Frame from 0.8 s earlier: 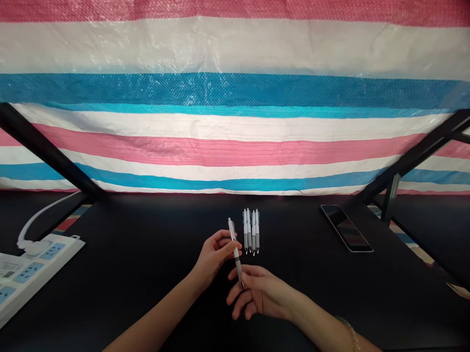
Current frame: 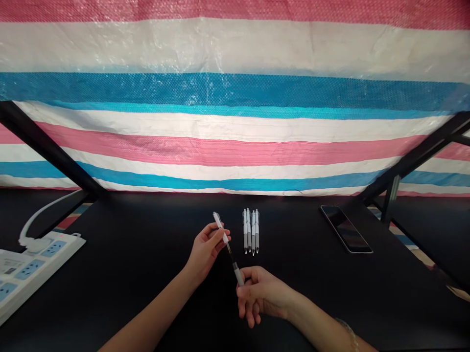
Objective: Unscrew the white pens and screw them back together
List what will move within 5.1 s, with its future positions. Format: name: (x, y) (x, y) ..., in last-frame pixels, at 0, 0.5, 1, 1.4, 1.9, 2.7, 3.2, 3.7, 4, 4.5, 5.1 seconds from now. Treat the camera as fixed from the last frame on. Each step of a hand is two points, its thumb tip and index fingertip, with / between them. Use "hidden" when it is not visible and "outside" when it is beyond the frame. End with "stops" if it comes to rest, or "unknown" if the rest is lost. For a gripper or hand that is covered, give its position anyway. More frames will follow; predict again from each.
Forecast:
white pen with grey grip: (231, 252) (237, 252) (237, 251) (237, 249) (236, 249) (236, 249) (234, 249) (236, 252) (233, 250) (229, 244) (229, 225)
left hand: (224, 229)/(223, 225) (237, 241)/(237, 237) (238, 241)/(238, 237) (237, 240)/(235, 235) (235, 239)/(236, 233) (235, 241)/(236, 236) (234, 238)/(228, 216) (236, 240)/(230, 219) (233, 237)/(227, 218) (228, 232)/(222, 215) (232, 217)/(223, 198)
right hand: (237, 293)/(240, 290) (242, 262)/(231, 277) (240, 272)/(239, 276) (243, 264)/(239, 274) (240, 265)/(240, 267) (244, 258)/(232, 270) (245, 257)/(230, 267) (246, 257)/(230, 269) (245, 259)/(230, 268) (242, 268)/(230, 272) (251, 263)/(235, 247)

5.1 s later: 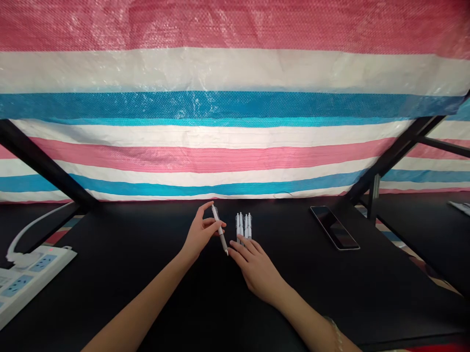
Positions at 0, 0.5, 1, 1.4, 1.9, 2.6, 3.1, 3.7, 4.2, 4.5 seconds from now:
white pen with grey grip: (220, 229) (226, 234) (234, 234) stops
white pen with grey grip: (238, 235) (238, 238) (237, 241) (238, 241) (239, 241) (253, 239) (223, 250) (227, 253) stops
left hand: (223, 221)/(215, 204) (228, 229)/(223, 211) (227, 251)/(236, 242) (231, 259)/(242, 245) (225, 251)/(235, 241) (233, 254)/(241, 245) (219, 234)/(222, 229) stops
right hand: (244, 266)/(227, 251) (238, 259)/(233, 262) (237, 262)/(236, 265) (237, 262)/(237, 265) (239, 263)/(239, 267) (259, 248)/(255, 243) (240, 284)/(225, 290) (230, 272)/(228, 293) (233, 265)/(227, 282) (233, 267)/(228, 278)

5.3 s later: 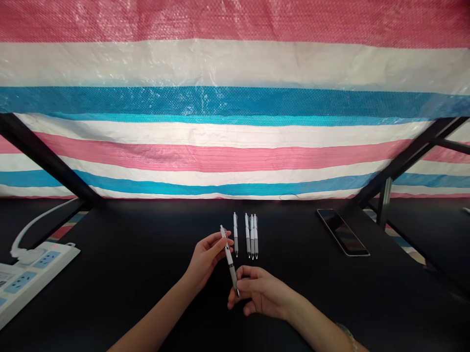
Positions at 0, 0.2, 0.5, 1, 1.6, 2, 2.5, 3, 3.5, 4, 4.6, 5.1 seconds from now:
left hand: (227, 238)/(230, 233) (227, 238)/(230, 233) (227, 238)/(229, 233) (226, 238)/(229, 233) (217, 229)/(219, 225) (212, 226)/(214, 223) (220, 232)/(221, 229) (217, 230)/(218, 227) (228, 240)/(229, 238) (211, 228)/(213, 225) stops
right hand: (237, 282)/(235, 282) (237, 282)/(235, 284) (238, 281)/(236, 281) (238, 279)/(234, 283) (237, 292)/(240, 289) (237, 293)/(241, 288) (238, 286)/(242, 283) (236, 293)/(241, 288) (237, 279)/(242, 280) stops

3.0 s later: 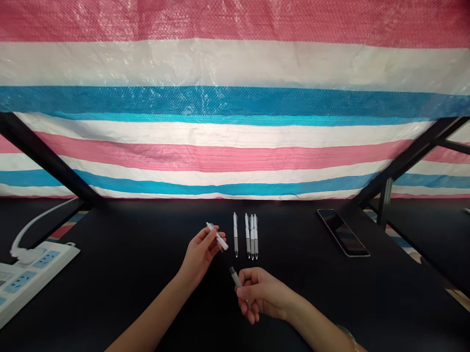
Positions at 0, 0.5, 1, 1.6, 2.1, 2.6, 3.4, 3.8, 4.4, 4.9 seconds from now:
left hand: (216, 230)/(218, 227) (228, 240)/(229, 238) (211, 227)/(213, 225) (209, 227)/(213, 224) (213, 228)/(214, 225) (230, 243)/(232, 240) (227, 239)/(228, 237) (228, 240)/(229, 237) (229, 241)/(231, 237) (230, 240)/(232, 231)
right hand: (236, 293)/(241, 288) (237, 279)/(242, 280) (237, 284)/(242, 281) (237, 284)/(242, 281) (237, 282)/(242, 280) (240, 268)/(239, 280) (244, 257)/(238, 278) (241, 262)/(236, 272) (242, 261)/(232, 277) (241, 265)/(230, 276)

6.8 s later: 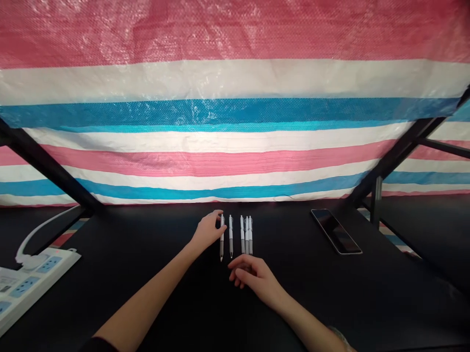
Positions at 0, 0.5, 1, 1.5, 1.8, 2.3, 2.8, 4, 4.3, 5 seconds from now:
white pen with grey grip: (242, 236) (243, 237) (241, 240) (241, 243) (242, 244) (251, 236) (229, 254) (228, 260) stops
left hand: (224, 225)/(225, 212) (232, 259)/(238, 245) (230, 269)/(241, 244) (233, 259)/(241, 248) (232, 259)/(240, 248) (231, 244)/(230, 222) (220, 235)/(225, 234) (221, 236)/(225, 238) stops
right hand: (235, 271)/(230, 270) (247, 267)/(235, 255) (250, 269)/(235, 262) (241, 266)/(239, 270) (242, 265)/(238, 270) (266, 245)/(275, 251) (240, 263)/(232, 263) (234, 270)/(229, 280) (234, 270)/(228, 278) (234, 271)/(233, 277)

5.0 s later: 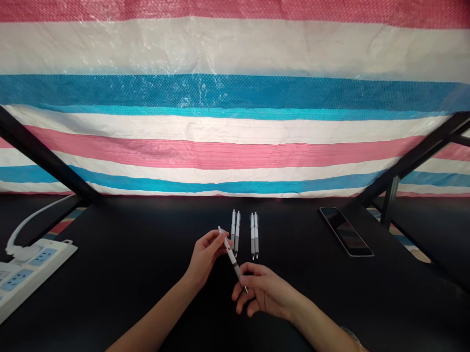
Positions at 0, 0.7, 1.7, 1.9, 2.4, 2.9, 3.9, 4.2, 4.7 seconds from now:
left hand: (226, 234)/(229, 236) (224, 232)/(227, 234) (210, 224)/(214, 223) (210, 223)/(213, 223) (211, 223)/(214, 224) (224, 233)/(227, 235) (222, 232)/(224, 232) (228, 237)/(230, 237) (225, 233)/(228, 233)
right hand: (241, 272)/(239, 278) (238, 282)/(237, 286) (238, 290)/(243, 283) (238, 288)/(244, 282) (239, 288)/(244, 281) (239, 282)/(245, 280) (240, 277)/(245, 279) (241, 271)/(241, 283) (246, 262)/(243, 280)

